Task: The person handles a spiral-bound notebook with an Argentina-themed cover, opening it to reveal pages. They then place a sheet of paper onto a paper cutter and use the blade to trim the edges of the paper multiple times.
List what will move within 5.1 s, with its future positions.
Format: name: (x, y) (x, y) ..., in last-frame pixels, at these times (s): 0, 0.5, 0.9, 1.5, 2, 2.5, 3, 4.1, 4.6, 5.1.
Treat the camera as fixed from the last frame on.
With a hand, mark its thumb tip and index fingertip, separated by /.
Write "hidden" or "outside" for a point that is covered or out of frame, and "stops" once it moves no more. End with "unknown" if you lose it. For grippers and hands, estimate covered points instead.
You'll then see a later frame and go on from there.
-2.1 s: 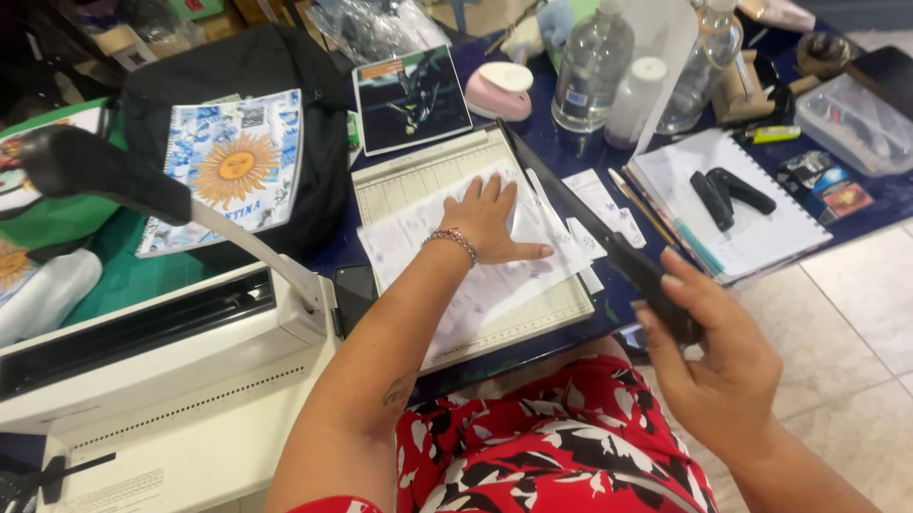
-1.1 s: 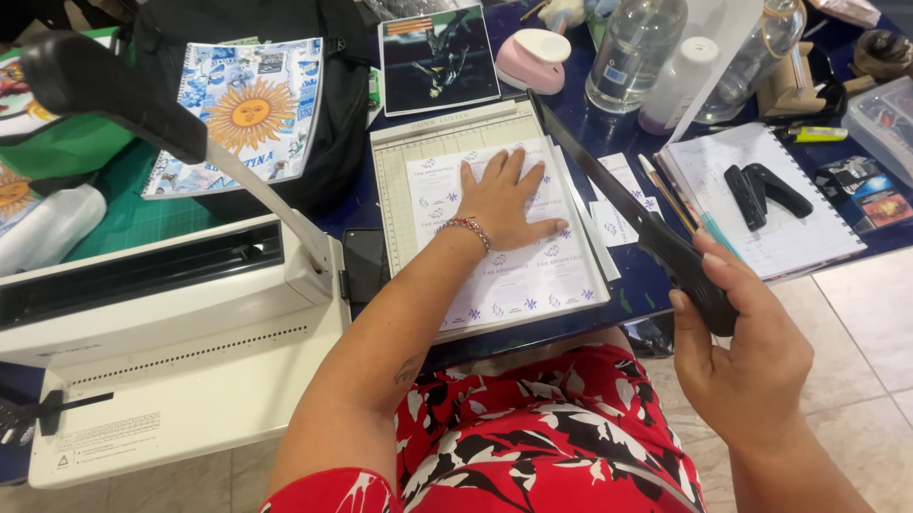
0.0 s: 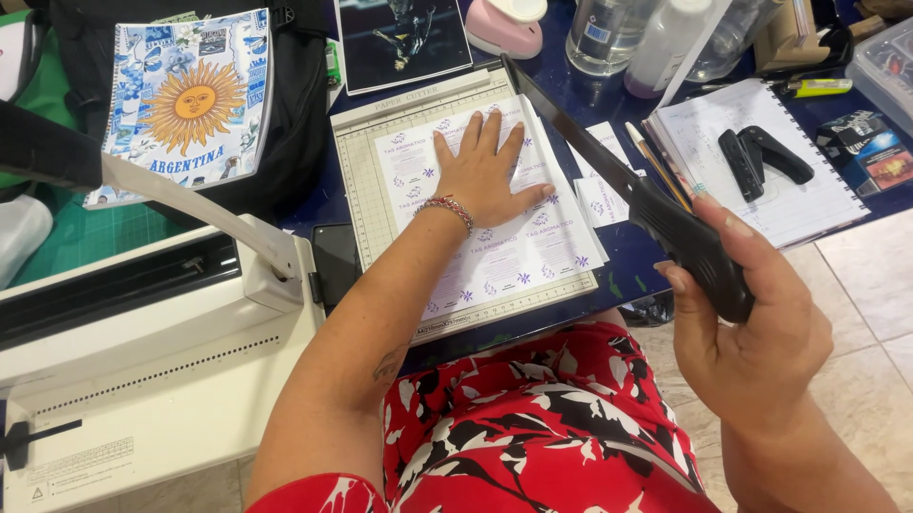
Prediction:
purple-printed label sheet: (489, 210) (489, 209) (489, 208) (489, 208) (488, 208) (488, 209) (488, 209) hidden (490, 202) (527, 228)
paper cutter's black blade arm: (638, 192) (637, 193) (638, 193) (638, 193) (634, 205) (633, 205) (632, 206) (593, 250) (610, 240) (644, 185)
right hand: (674, 267)/(737, 228) (674, 269)/(737, 230) (678, 272)/(732, 231) (679, 271)/(733, 232) (674, 285)/(719, 249) (671, 284)/(718, 251) (669, 289)/(714, 256) (629, 346)/(635, 329) (643, 338)/(669, 313) (693, 252)/(744, 219)

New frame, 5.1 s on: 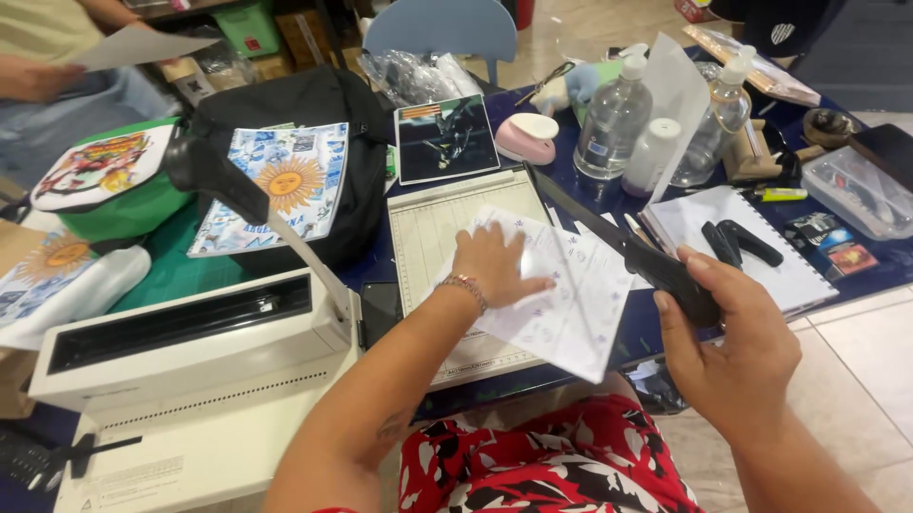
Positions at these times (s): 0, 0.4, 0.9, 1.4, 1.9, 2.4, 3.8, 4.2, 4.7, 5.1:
purple-printed label sheet: (542, 292) (561, 313) (520, 287) (517, 281) (513, 277) stops
paper cutter's black blade arm: (628, 245) (628, 245) (625, 242) (630, 251) (632, 253) (631, 251) (629, 256) (626, 265) (612, 272) (609, 268)
left hand: (557, 286)/(524, 242) (540, 355)/(535, 304) (553, 301)/(531, 250) (572, 279)/(541, 211) (573, 277)/(541, 210) (572, 276)/(541, 208) (571, 277)/(539, 209) stops
right hand: (668, 296)/(698, 268) (661, 285)/(687, 260) (662, 289)/(689, 249) (670, 309)/(702, 272) (675, 317)/(709, 281) (673, 314)/(707, 281) (666, 324)/(696, 294) (659, 333)/(687, 306) (645, 348)/(673, 321) (644, 340)/(672, 313)

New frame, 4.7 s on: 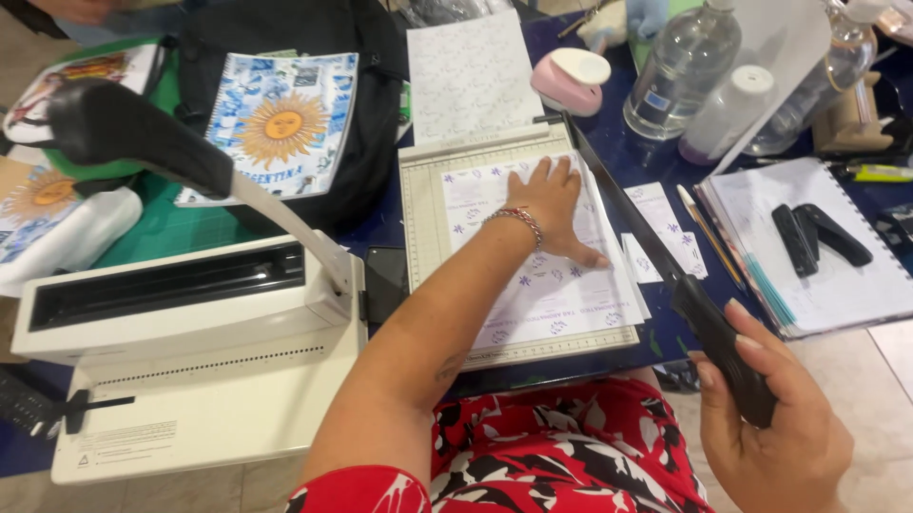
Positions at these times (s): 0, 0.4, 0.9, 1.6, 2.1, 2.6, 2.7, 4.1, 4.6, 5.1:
purple-printed label sheet: (539, 252) (541, 248) (543, 247) (542, 251) (541, 253) (538, 249) (538, 249) (539, 252) (519, 260) (572, 242)
paper cutter's black blade arm: (671, 271) (667, 265) (668, 267) (667, 268) (669, 273) (644, 296) (638, 294) (688, 272) (694, 259) (685, 259)
right hand: (701, 369)/(745, 344) (700, 359)/(744, 333) (697, 357)/(739, 332) (698, 358)/(739, 333) (697, 365)/(739, 344) (669, 399)/(691, 386) (665, 405)/(683, 395) (717, 372)/(753, 340) (742, 338)/(788, 295) (739, 349)/(783, 301)

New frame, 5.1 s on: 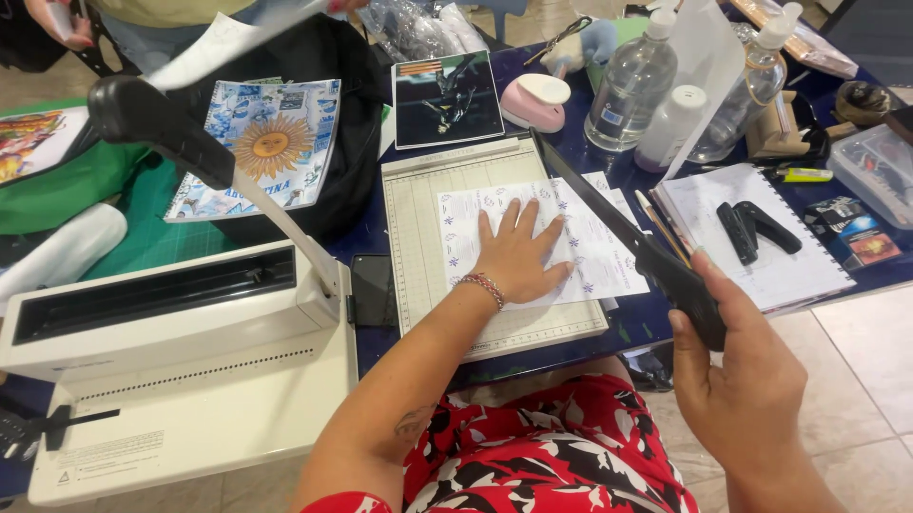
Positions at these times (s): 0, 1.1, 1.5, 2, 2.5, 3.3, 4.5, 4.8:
paper cutter's black blade arm: (635, 242) (614, 273) (614, 274) (615, 275) (615, 276) (617, 277) (609, 252) (602, 259)
right hand: (685, 317)/(715, 271) (653, 367)/(682, 337) (646, 371)/(677, 340) (650, 368)/(679, 338) (653, 368)/(680, 341) (652, 367)/(681, 339) (639, 340)/(647, 301) (633, 352)/(640, 312)

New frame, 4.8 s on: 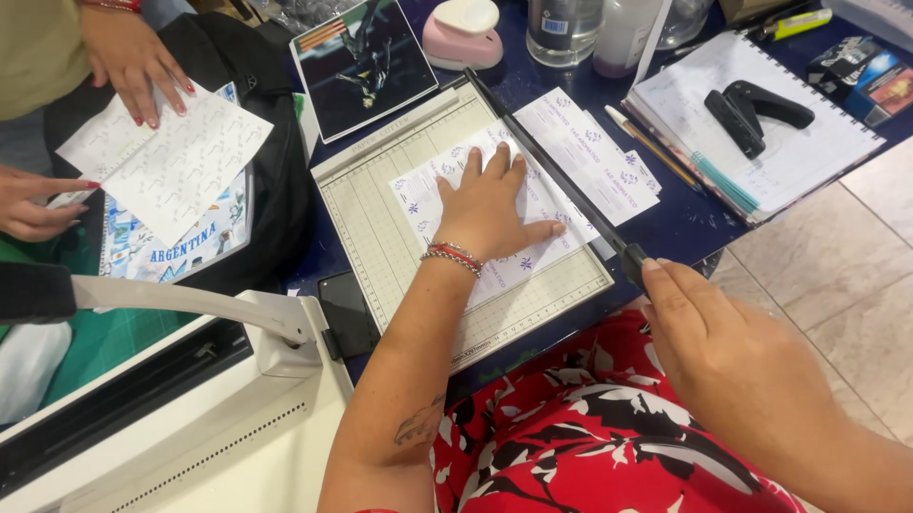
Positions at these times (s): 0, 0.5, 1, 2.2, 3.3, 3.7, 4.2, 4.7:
purple-printed label sheet: (511, 195) (496, 210) (491, 210) (528, 193) (531, 187) (531, 187) (533, 188) hidden
paper cutter's black blade arm: (589, 214) (591, 221) (592, 225) (624, 207) (608, 222) stops
right hand: (653, 313)/(650, 266) (657, 322)/(651, 281) (652, 327)/(648, 289) (679, 273)/(698, 231) (667, 297)/(687, 278) stops

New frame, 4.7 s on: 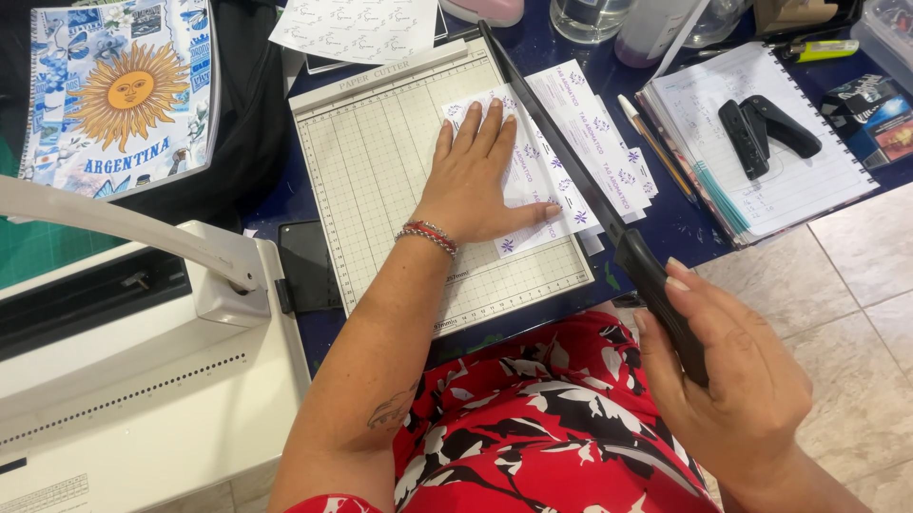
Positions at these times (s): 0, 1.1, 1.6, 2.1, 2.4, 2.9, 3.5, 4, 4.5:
purple-printed label sheet: hidden (528, 167) (526, 170) (525, 170) (516, 171) (510, 171) (509, 171) (509, 169) (508, 187)
paper cutter's black blade arm: (611, 218) (607, 218) (595, 221) (591, 222) (587, 224) (589, 229) (587, 228) (585, 227) (593, 211)
right hand: (648, 303)/(674, 288) (646, 303)/(672, 287) (634, 324)/(658, 301) (627, 327)/(650, 308) (622, 334)/(642, 315) (618, 328)/(636, 300) (619, 324)/(632, 288) (613, 327)/(624, 293) (630, 313)/(644, 271)

